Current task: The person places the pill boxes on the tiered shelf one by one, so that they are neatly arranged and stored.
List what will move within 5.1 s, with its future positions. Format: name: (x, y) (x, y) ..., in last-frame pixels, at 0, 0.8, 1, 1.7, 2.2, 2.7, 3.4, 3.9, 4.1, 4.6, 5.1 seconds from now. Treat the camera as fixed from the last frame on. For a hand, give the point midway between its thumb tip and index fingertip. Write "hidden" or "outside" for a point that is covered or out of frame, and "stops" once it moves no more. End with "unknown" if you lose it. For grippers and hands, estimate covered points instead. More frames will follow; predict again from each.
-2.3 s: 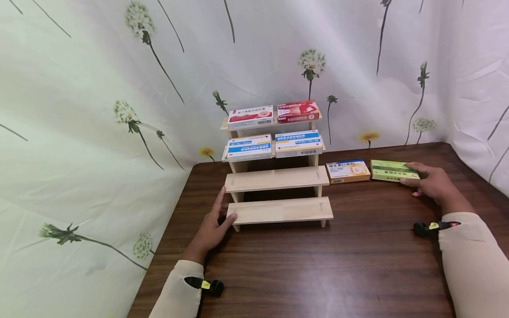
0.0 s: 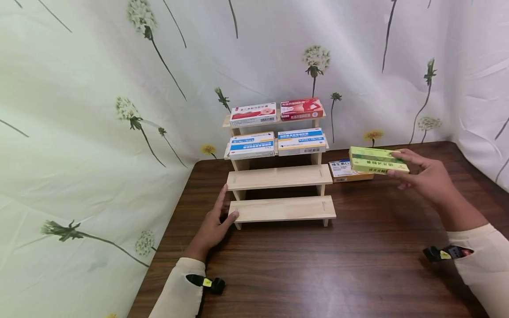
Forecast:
green pill box: (379, 161) (362, 169) (354, 171) (328, 173) (312, 176) (296, 180) (273, 181) (262, 180) (259, 180) (254, 179) (252, 179)
right hand: (379, 162) (363, 170) (355, 172) (331, 173) (313, 176) (298, 178) (274, 180) (263, 180) (259, 180) (253, 179) (251, 178)

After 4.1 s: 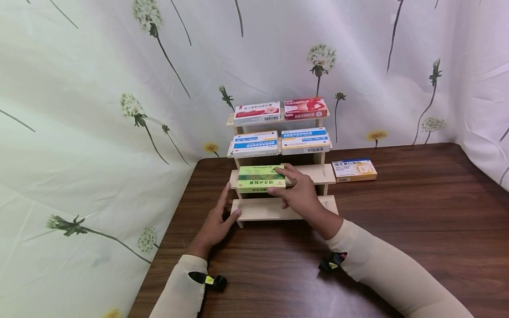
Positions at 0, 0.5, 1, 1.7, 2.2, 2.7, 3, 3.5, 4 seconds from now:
right hand: (262, 178) (257, 178) (255, 177) (253, 176) (254, 177) (261, 178) (267, 180) (279, 189) (290, 195)

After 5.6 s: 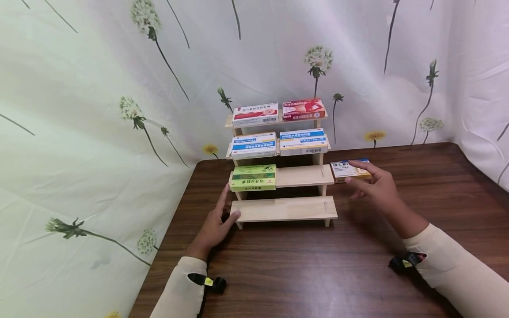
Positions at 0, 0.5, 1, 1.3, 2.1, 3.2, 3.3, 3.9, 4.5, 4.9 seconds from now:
right hand: (337, 169) (341, 167) (349, 163) (354, 163) (355, 166) (352, 169) stops

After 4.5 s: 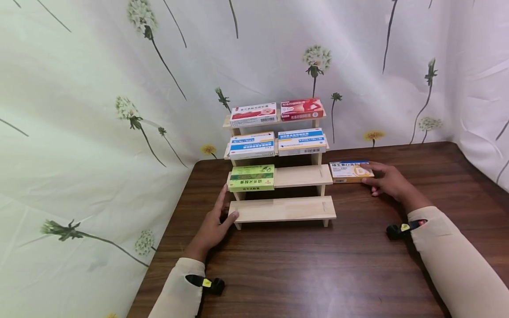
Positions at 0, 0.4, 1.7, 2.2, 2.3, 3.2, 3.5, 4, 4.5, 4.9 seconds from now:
white, orange and blue pill box: (352, 172) (352, 172) (354, 165) (358, 164) (359, 164) (363, 161) (362, 161) (360, 168) (351, 174) (342, 176)
right hand: (351, 172) (351, 172) (354, 166) (359, 165) (360, 165) (366, 163) (365, 163) (364, 169) (355, 175) (346, 177)

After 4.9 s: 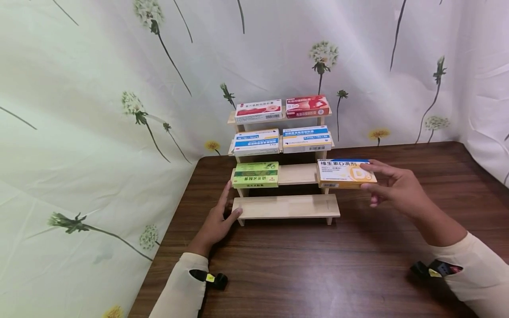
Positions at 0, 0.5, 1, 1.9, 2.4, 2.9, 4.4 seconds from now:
white, orange and blue pill box: (347, 174) (334, 173) (325, 171) (314, 171) stops
right hand: (351, 175) (339, 175) (328, 173) (318, 172) (315, 170) (314, 170) (322, 170)

